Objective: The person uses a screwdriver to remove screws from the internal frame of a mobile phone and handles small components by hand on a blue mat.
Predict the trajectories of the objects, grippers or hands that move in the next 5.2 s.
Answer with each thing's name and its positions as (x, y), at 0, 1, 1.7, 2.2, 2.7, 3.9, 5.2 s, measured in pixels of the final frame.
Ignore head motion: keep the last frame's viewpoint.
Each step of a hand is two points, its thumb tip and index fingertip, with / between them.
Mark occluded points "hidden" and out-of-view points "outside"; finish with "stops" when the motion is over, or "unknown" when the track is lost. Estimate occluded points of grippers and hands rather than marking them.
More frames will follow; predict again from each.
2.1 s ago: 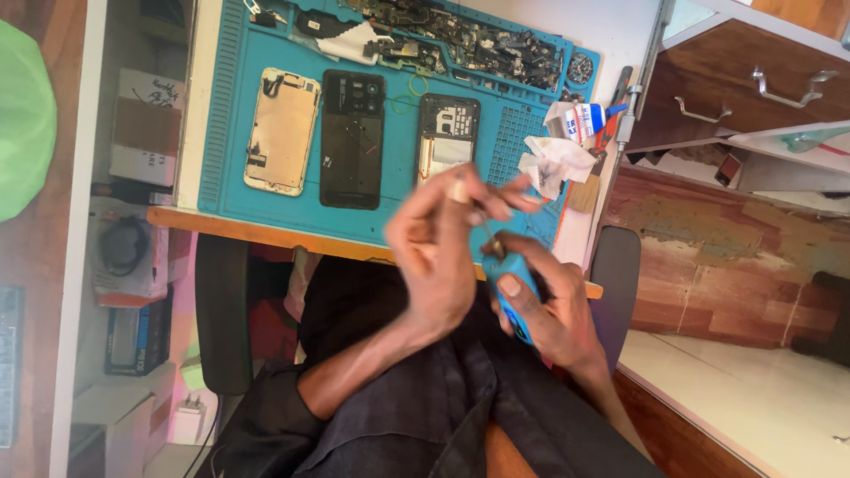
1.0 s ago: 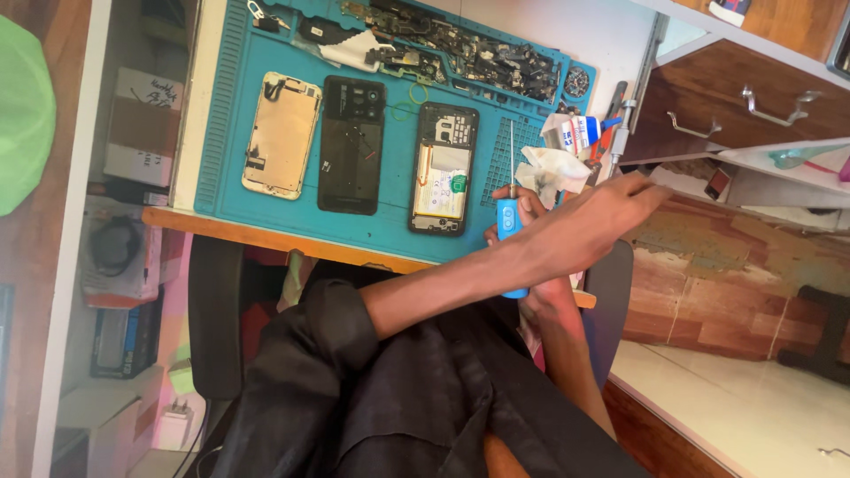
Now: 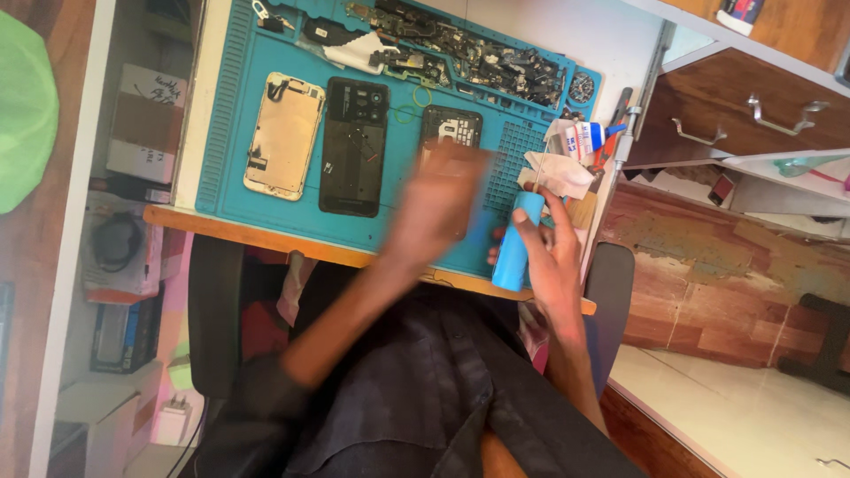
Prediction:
blue electric screwdriver: (518, 239) (472, 247) stops
small black SIM tray: hidden hidden hidden hidden hidden (396, 184) (459, 145)
left hand: (468, 200)/(492, 159) (348, 165)/(327, 149) (339, 164)/(327, 157) (337, 168)/(335, 163) (341, 186)/(340, 173) (389, 188)/(372, 155) (408, 171)/(400, 146)
right hand: (518, 219)/(531, 190) (363, 162)/(380, 139) (381, 163)/(389, 149) (377, 162)/(382, 150) (374, 169)/(379, 155) (408, 187)/(396, 172) (469, 152)/(464, 138)

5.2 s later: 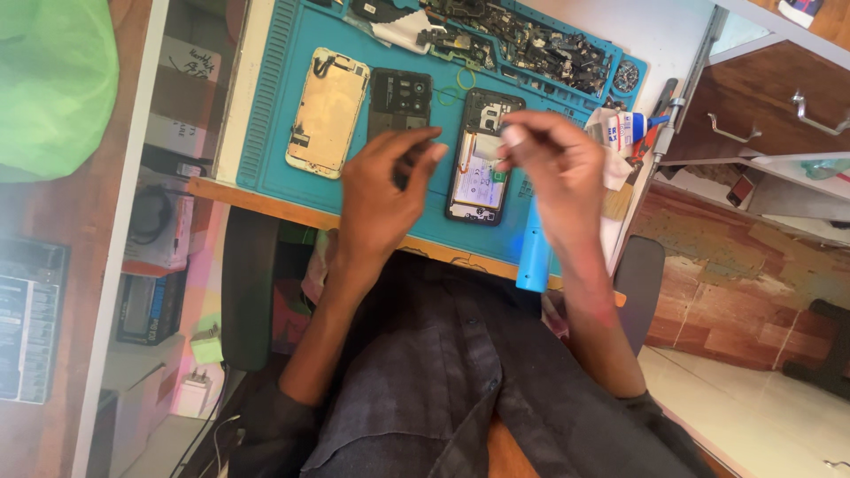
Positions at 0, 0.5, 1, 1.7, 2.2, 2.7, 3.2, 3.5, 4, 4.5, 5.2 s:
opened phone with exposed battery: (483, 157) (480, 154) (497, 172) (480, 147) (466, 143) (448, 131) (450, 141) (470, 157) (476, 151) (472, 153) (495, 155)
small black SIM tray: (498, 130) (464, 227) (481, 230) (557, 204) (553, 201) (533, 195) hidden hidden hidden hidden hidden
left hand: (444, 155)/(437, 128) (473, 171)/(472, 83) (506, 178)/(497, 116) (520, 175)/(544, 137) (520, 173)/(540, 141) (508, 183)/(533, 152) (502, 190)/(529, 161) (518, 204)/(538, 162) (523, 200)/(548, 161) (522, 204)/(545, 164) (523, 147)/(506, 125)
right hand: (509, 138)/(504, 123) (482, 227)/(479, 223) (497, 235)/(490, 228) (583, 209)/(578, 200) (578, 208)/(573, 202) (548, 200)/(541, 196) (531, 196)/(526, 182) (539, 201)/(535, 187) (559, 199)/(556, 189) (551, 198)/(553, 191) (530, 222)/(558, 193)

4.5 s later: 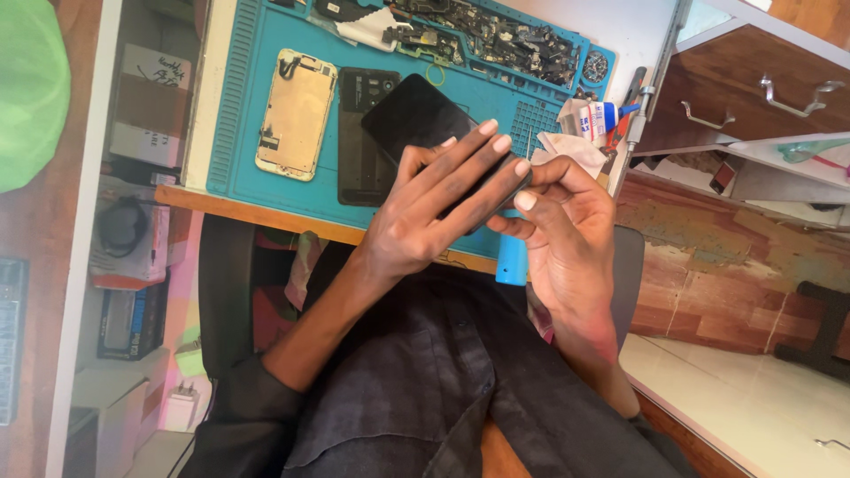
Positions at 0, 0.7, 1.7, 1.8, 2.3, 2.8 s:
blue electric screwdriver: (513, 240) (518, 231) (548, 226) (540, 229) (490, 229) (493, 229)
opened phone with exposed battery: (445, 150) (473, 152) (483, 148) stops
black phone back cover: (361, 141) (361, 141) (376, 122) (351, 125) (357, 140) (382, 156)
left hand: (498, 199)/(518, 158) (500, 143)/(483, 122) (407, 143)/(426, 93) (393, 153)/(400, 107) (393, 198)/(404, 144) (401, 169)/(387, 82)
right hand: (528, 192)/(529, 185) (512, 217)/(540, 187) (544, 200)/(522, 181) (526, 203)/(510, 184) (469, 207)/(462, 189) (473, 207)/(467, 187)

